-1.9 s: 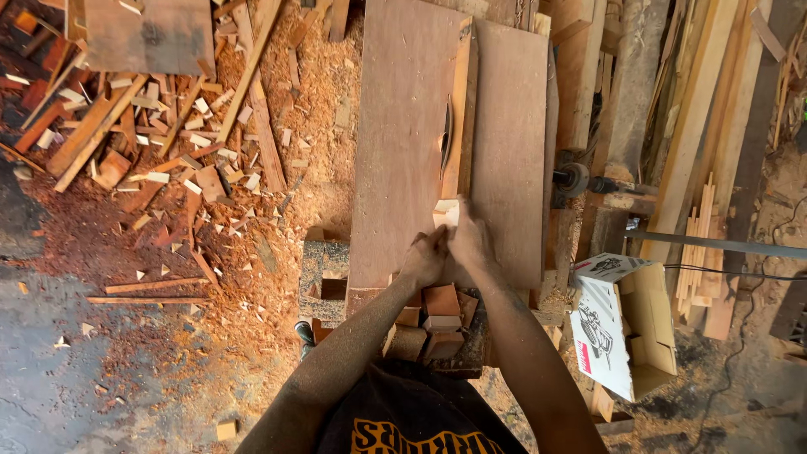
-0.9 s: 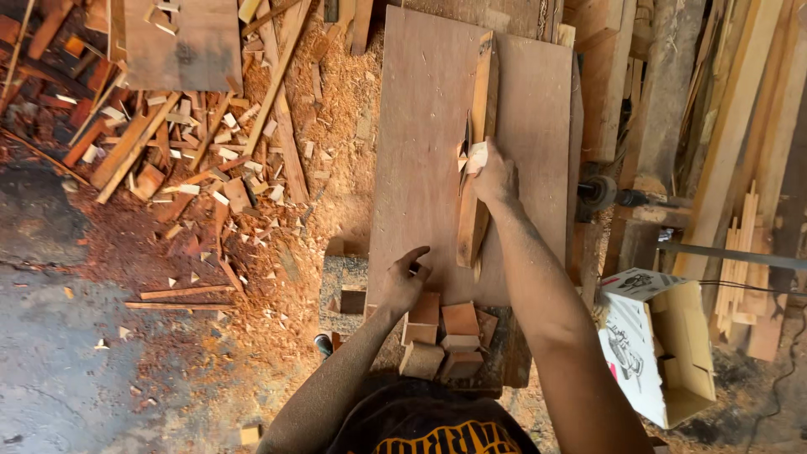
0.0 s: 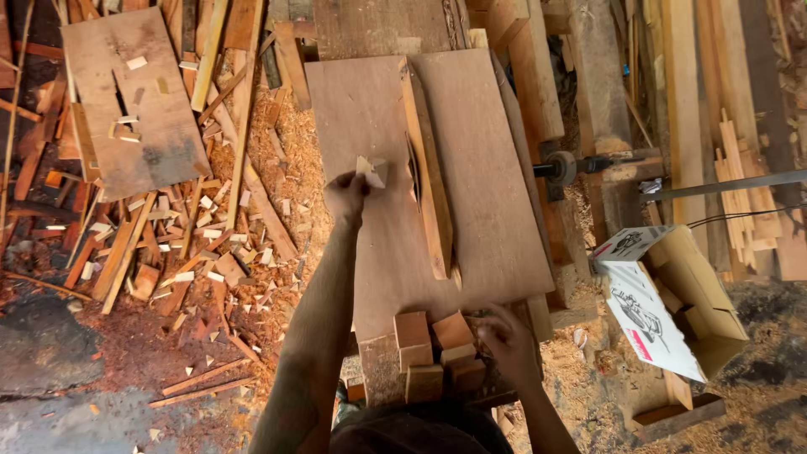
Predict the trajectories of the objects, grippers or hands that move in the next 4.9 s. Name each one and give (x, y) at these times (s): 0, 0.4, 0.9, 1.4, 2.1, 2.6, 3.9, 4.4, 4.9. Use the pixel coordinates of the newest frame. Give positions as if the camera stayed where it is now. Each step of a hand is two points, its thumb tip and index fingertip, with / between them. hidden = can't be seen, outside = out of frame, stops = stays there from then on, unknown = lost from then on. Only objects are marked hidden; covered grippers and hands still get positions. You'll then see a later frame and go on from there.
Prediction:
pale faceted wooden block: (371, 172) (371, 250) (512, 317) (710, 297) hidden hidden hidden hidden hidden
reddish wooden cube: (412, 337) (412, 337) (412, 337) (394, 328) (425, 320) (430, 296) (414, 205) (411, 185) (429, 255)
left hand: (360, 174)/(362, 171) (358, 239)/(362, 234) (423, 313)/(409, 283) (417, 346)/(400, 317) (415, 324)/(410, 316) (414, 308)/(412, 301) (422, 250)/(400, 218) (370, 300)/(352, 276) (392, 308)/(384, 293)
right hand: (480, 325)/(480, 308) (508, 327)/(513, 307) (514, 317)/(523, 301) (674, 339)/(672, 337) (439, 351)/(447, 311) (435, 325)/(445, 280) (416, 217)/(421, 178) (415, 198)/(420, 159) (437, 271)/(437, 232)

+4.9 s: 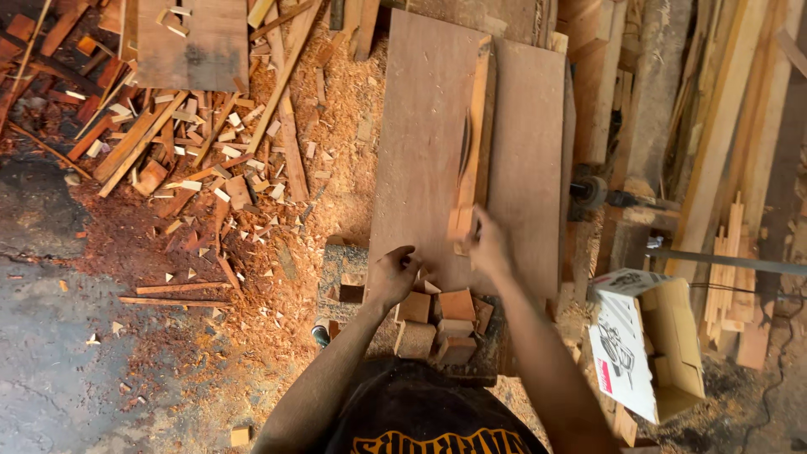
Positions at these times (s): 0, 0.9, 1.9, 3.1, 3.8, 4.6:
reddish wooden cube: (462, 224) (451, 277) (460, 200) (469, 203) (479, 263) (465, 251)
left hand: (418, 259)/(412, 245) (442, 269)/(449, 263) (450, 256)/(443, 208) (437, 244)/(427, 227) (386, 226)/(388, 223) (448, 262)/(445, 245)
right hand: (467, 238)/(478, 204) (448, 301)/(465, 301) (465, 218)/(476, 182) (476, 218)/(478, 185) (472, 280)/(500, 257) (471, 269)/(482, 235)

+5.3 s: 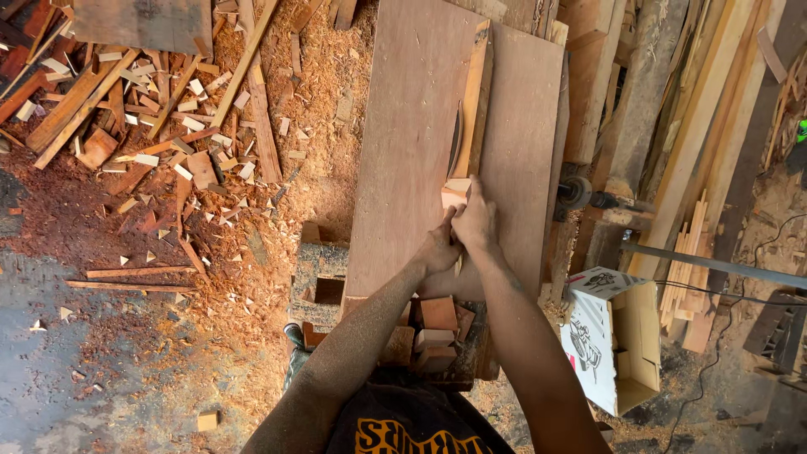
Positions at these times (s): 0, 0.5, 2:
reddish wooden cube: (456, 194) (463, 165) (448, 236)
left hand: (462, 242)/(453, 200) (451, 300)/(448, 273) (444, 278)/(440, 246)
right hand: (461, 209)/(476, 178) (467, 172)/(483, 139) (452, 253)/(469, 220)

